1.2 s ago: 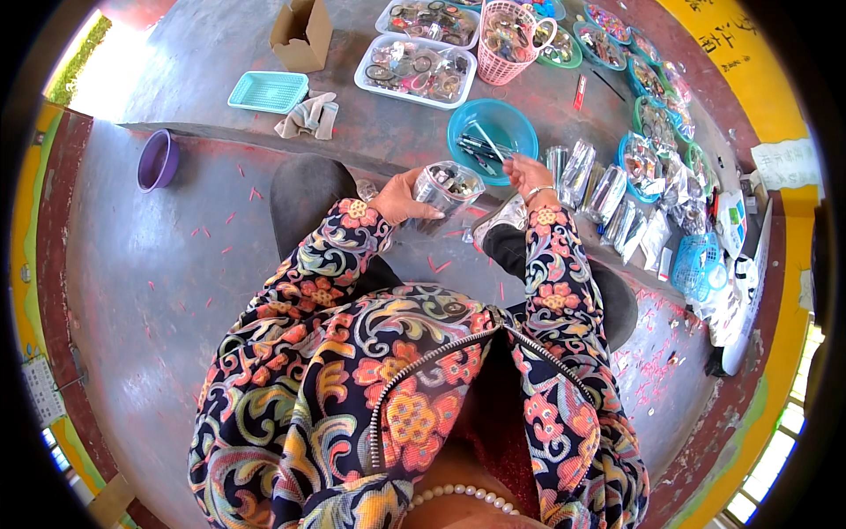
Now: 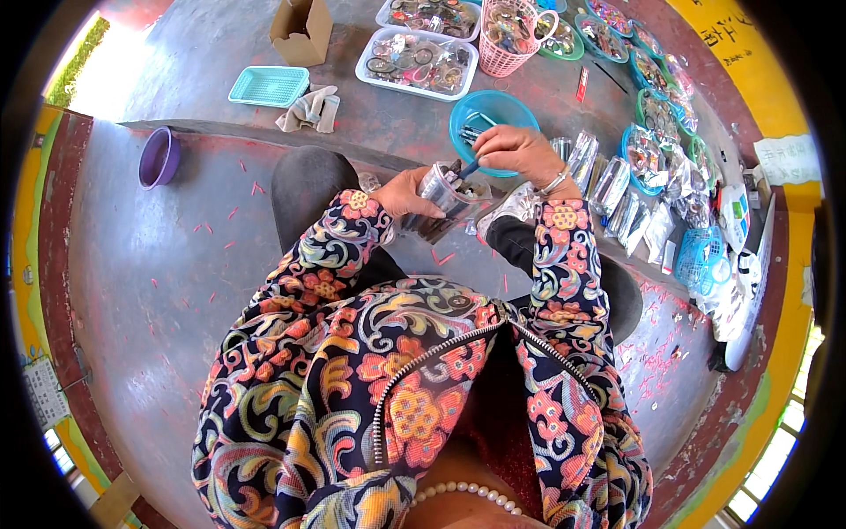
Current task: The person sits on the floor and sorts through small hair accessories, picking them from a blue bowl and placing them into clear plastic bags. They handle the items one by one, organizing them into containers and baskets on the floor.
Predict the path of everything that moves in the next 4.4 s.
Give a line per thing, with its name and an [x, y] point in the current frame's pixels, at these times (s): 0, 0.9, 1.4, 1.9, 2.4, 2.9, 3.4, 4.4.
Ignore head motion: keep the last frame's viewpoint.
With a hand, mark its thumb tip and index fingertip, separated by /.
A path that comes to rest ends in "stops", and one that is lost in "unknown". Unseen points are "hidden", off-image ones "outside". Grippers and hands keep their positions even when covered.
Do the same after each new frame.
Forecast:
clear plastic cup of pens: [440, 201] [443, 199] [444, 194] [441, 199] [438, 191] [438, 189] [440, 176] [443, 195]
dark blue pen: [469, 169] [506, 149] hidden hidden hidden hidden hidden hidden
brown tapered pen: hidden hidden hidden [457, 169] [501, 124] [490, 151] hidden hidden
left hand: [440, 215]/[453, 183] [440, 211]/[452, 179] [440, 210]/[451, 175] [438, 214]/[451, 180] [437, 201]/[444, 169] [438, 200]/[444, 168] [441, 199]/[441, 160] [440, 209]/[447, 178]
right hand: [488, 166]/[482, 158] [527, 155]/[523, 158] [475, 167]/[465, 159] [476, 161]/[467, 154] [549, 125]/[544, 123] [521, 157]/[519, 157] [458, 161]/[456, 156] [513, 128]/[510, 133]

